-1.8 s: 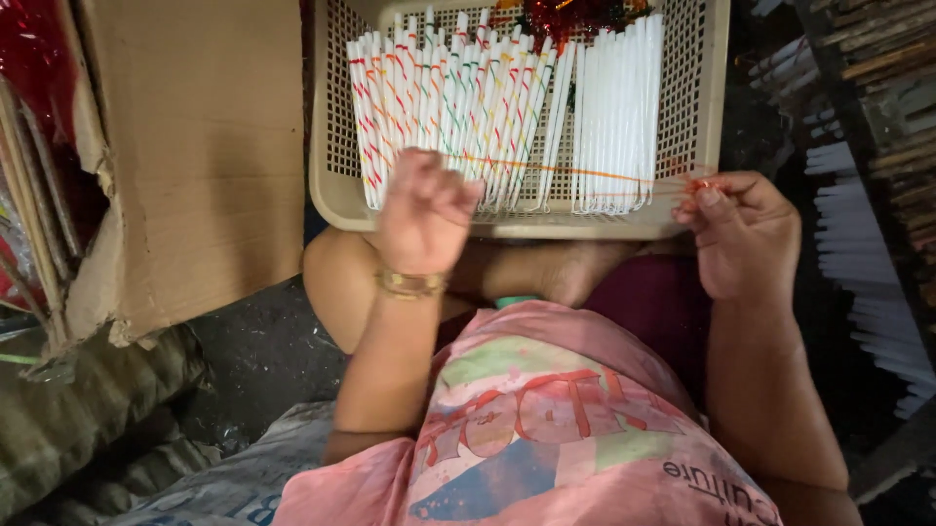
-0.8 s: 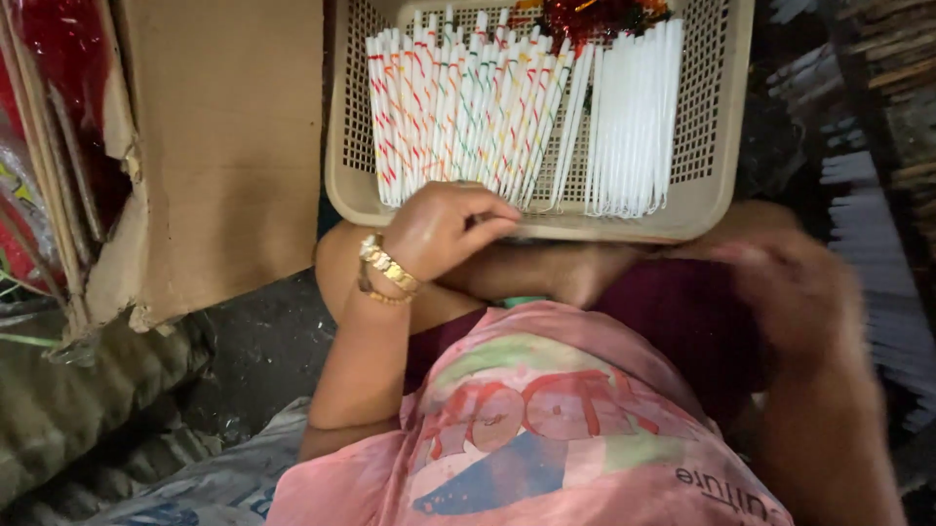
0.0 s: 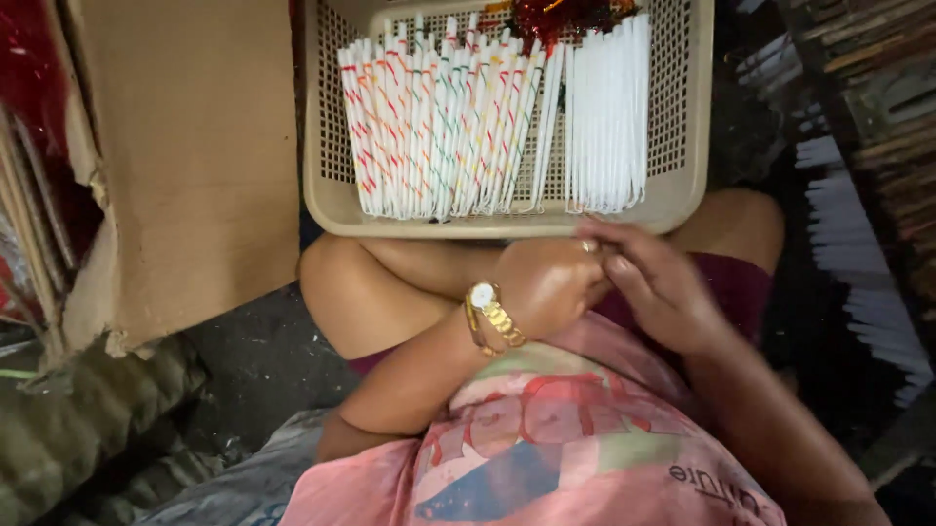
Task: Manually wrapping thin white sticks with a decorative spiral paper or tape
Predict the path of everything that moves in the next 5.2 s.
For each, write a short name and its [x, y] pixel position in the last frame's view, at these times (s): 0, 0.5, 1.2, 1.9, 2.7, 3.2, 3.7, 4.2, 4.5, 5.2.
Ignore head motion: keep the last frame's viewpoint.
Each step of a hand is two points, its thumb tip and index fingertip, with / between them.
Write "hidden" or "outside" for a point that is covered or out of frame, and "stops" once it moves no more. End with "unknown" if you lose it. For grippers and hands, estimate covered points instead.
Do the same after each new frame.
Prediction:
orange foil strip: [598, 227] [616, 226] [643, 228] [619, 246] hidden hidden [607, 201] [583, 211] [616, 214] hidden
thin white stick: [546, 124] [546, 124] [530, 115] [644, 219] [614, 167] [640, 195] [522, 131] [546, 210] [559, 227] [550, 258]
left hand: [601, 272]/[587, 287] [562, 161]/[564, 165] [523, 142]/[518, 134] [593, 251]/[596, 242] [554, 227]/[558, 213] [563, 240]/[569, 218] [518, 207]/[523, 189] [557, 211]/[560, 161] [573, 223]/[571, 183] [565, 223]/[569, 202]
right hand: [620, 258]/[595, 228] [642, 224]/[651, 220] [700, 220]/[706, 224] [617, 255]/[618, 250] [588, 229]/[589, 222] [569, 235]/[555, 210] [627, 194]/[628, 189] [588, 213]/[593, 209] [588, 206]/[598, 200] [582, 215]/[591, 211]

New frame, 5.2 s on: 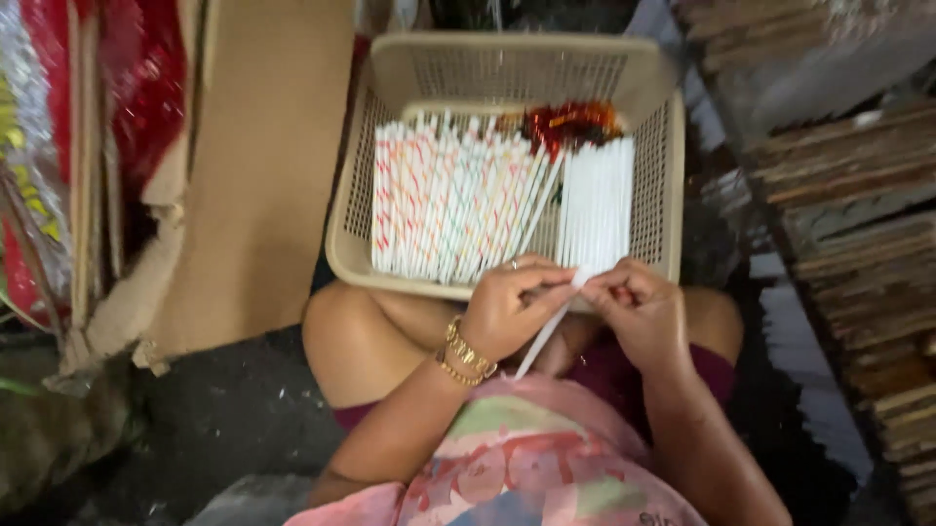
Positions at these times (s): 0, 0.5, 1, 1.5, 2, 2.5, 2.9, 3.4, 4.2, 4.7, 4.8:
orange foil strip: hidden hidden [587, 281] [583, 258] [578, 258] [519, 243] [540, 211] [554, 182] [521, 178] [484, 194] [485, 194]
thin white stick: [553, 321] [555, 320] [552, 307] [533, 318] [537, 309] [527, 275] [542, 224] [553, 182] [516, 170] [472, 184] [473, 185]
left hand: [571, 291]/[576, 274] [561, 279]/[580, 265] [576, 288]/[588, 257] [574, 274]/[577, 237] [564, 260]/[577, 240] [500, 183]/[517, 155] [538, 212]/[535, 175] [562, 243]/[554, 203] [571, 260]/[560, 200] [567, 258]/[542, 194] [567, 259]/[537, 192]
right hand: [581, 289]/[589, 286] [582, 283]/[588, 274] [587, 279]/[598, 271] [601, 263]/[597, 262] [594, 261]/[588, 263] [539, 288]/[536, 293] [562, 272]/[558, 274] [562, 263]/[560, 266] [582, 257]/[594, 263] [586, 265]/[581, 255] [584, 266]/[583, 255]

